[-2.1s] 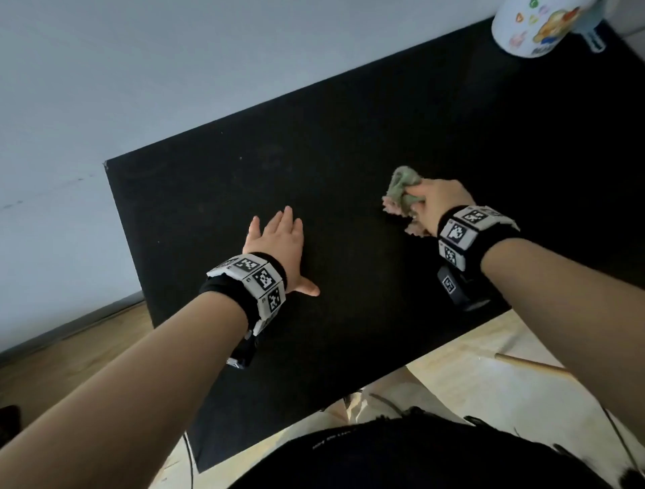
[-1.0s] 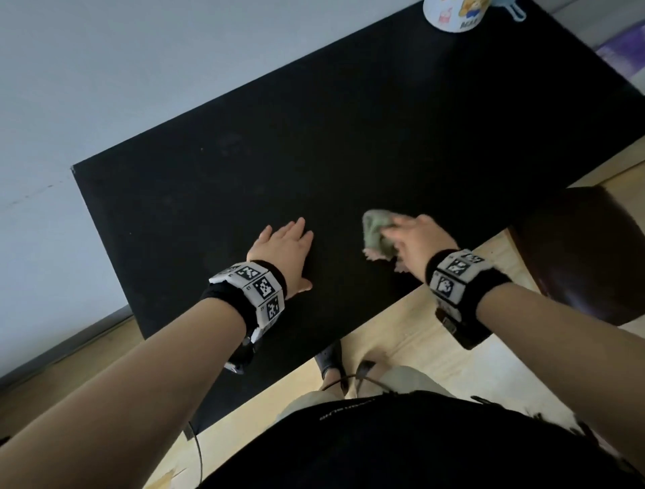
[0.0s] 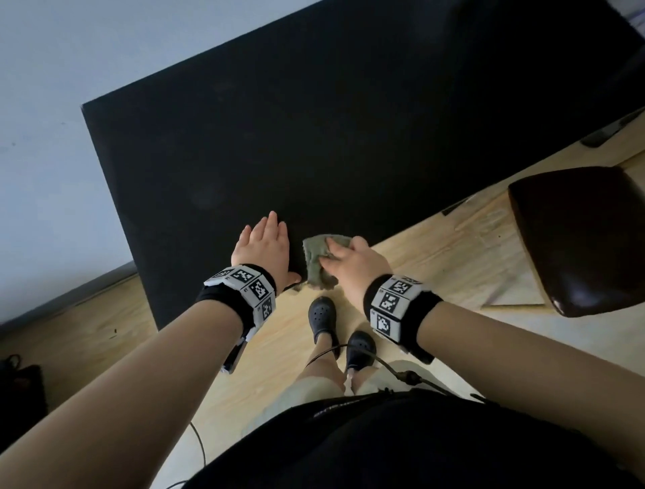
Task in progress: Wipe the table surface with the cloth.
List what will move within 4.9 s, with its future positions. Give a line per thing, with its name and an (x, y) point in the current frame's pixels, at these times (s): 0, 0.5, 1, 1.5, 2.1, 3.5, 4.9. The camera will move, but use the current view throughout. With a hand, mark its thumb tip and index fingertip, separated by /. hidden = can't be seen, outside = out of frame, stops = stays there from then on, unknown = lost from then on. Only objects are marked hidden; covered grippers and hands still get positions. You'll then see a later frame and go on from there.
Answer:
green and pink cloth: (319, 259) (297, 252) (288, 219) (238, 255) (202, 269) (213, 174) (205, 62)
left hand: (302, 274)/(281, 216) (259, 303)/(232, 242) (186, 326)/(160, 254) (160, 325)/(163, 255) (121, 294)/(159, 256) (192, 224)/(152, 165) (199, 174)/(153, 115)
right hand: (329, 271)/(317, 247) (304, 261)/(302, 238) (294, 236)/(301, 221) (245, 277)/(242, 249) (206, 291)/(209, 267) (224, 179)/(222, 164) (218, 73)/(219, 67)

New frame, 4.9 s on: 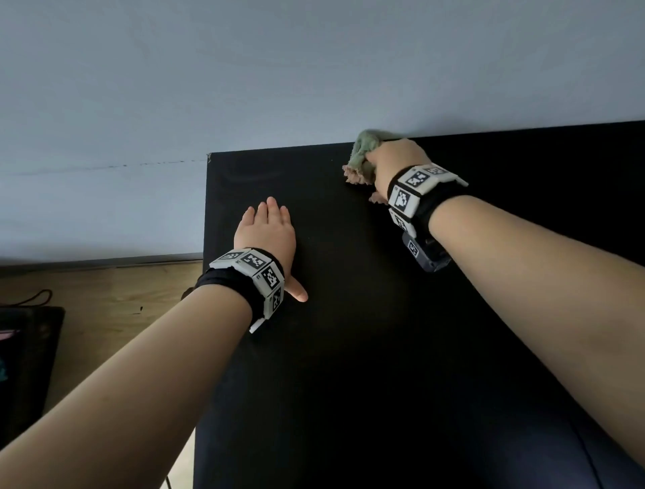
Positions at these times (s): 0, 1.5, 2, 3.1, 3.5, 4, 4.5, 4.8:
green and pink cloth: (363, 156) (292, 222) (238, 170) (239, 252) (221, 334) (220, 291) (272, 278) (282, 339)
left hand: (307, 299)/(282, 201) (231, 289)/(216, 200) (220, 289)/(213, 202) (212, 330)/(205, 242) (210, 336)/(205, 245) (210, 337)/(205, 246) (214, 364)/(233, 266) (213, 365)/(236, 268)
right hand: (373, 177)/(375, 164) (300, 234)/(290, 216) (249, 177)/(244, 168) (253, 257)/(238, 247) (231, 341)/(210, 321) (219, 306)/(219, 278) (272, 302)/(275, 269) (290, 364)/(280, 322)

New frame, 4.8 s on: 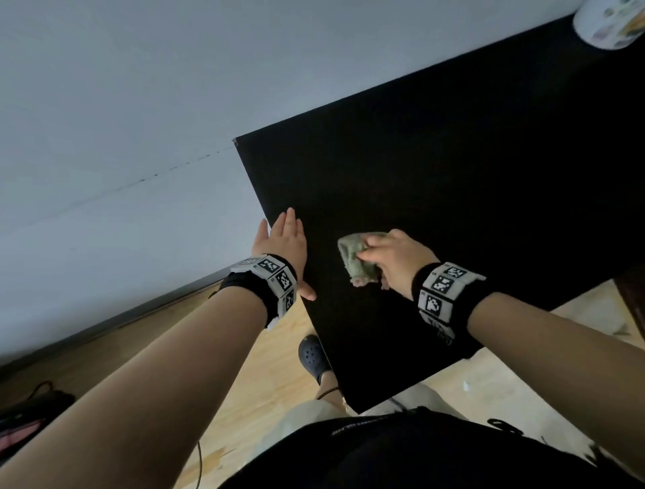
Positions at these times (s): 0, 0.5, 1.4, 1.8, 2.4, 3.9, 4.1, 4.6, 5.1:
green and pink cloth: (359, 257) (377, 323) (392, 318) (310, 318) (347, 275) (423, 298) (451, 259) (370, 258) (353, 238)
left hand: (314, 297)/(300, 215) (364, 342)/(353, 253) (363, 393)/(311, 323) (330, 373)/(290, 306) (312, 324)/(287, 253) (398, 337)/(399, 252) (406, 327)/(399, 251) (369, 310)/(324, 237) (329, 326)/(320, 241)
right hand: (374, 272)/(351, 246) (392, 331)/(366, 310) (409, 335)/(388, 312) (313, 319)/(309, 302) (363, 286)/(343, 262) (434, 321)/(425, 288) (459, 284)/(448, 256) (389, 266)/(367, 248) (371, 248)/(355, 234)

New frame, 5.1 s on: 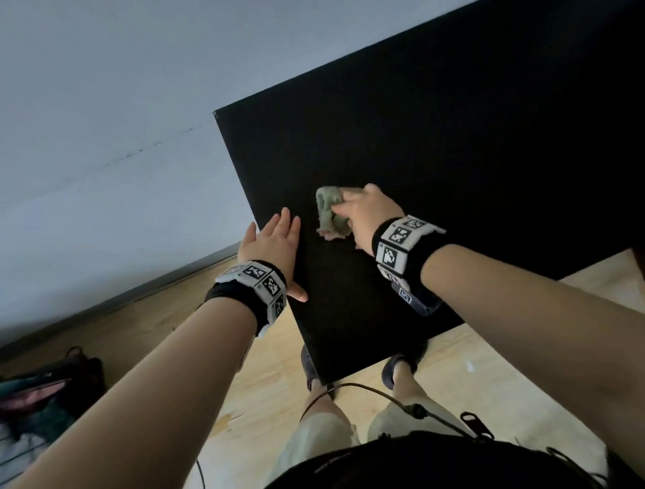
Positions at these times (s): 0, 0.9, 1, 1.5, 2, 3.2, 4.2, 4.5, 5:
green and pink cloth: (332, 212) (349, 331) (395, 292) (423, 291) (403, 276) (413, 287) (604, 219) (640, 189) outside
left hand: (304, 299)/(297, 214) (309, 305)/(303, 219) (321, 326)/(320, 236) (328, 343)/(342, 249) (345, 333)/(345, 245) (333, 331)/(356, 258) (538, 262)/(550, 180) (568, 242)/(556, 174) (629, 181)/(635, 109)
right hand: (349, 222)/(335, 208) (368, 339)/(341, 313) (409, 314)/(391, 283) (436, 316)/(423, 281) (416, 300)/(401, 265) (422, 313)/(412, 282) (619, 244)/(608, 211) outside outside

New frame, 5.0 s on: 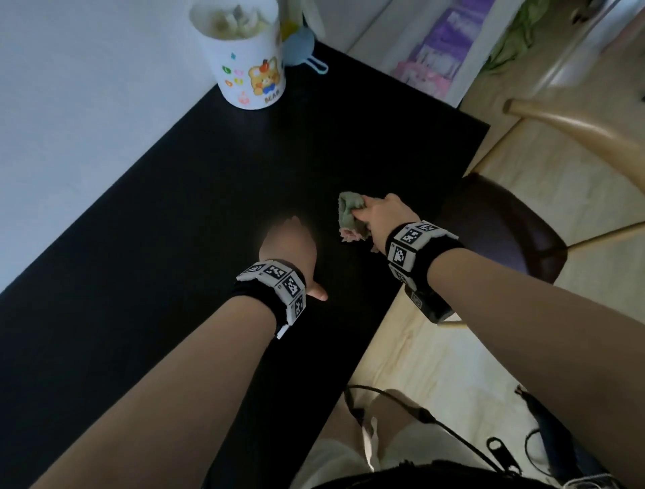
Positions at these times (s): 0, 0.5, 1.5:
green and pink cloth: (352, 215) (357, 135) (314, 96)
left hand: (327, 297)/(303, 221) (343, 211)/(315, 153) (325, 123)/(296, 99)
right hand: (358, 223)/(357, 202) (357, 129)/(357, 125) (325, 80)/(320, 85)

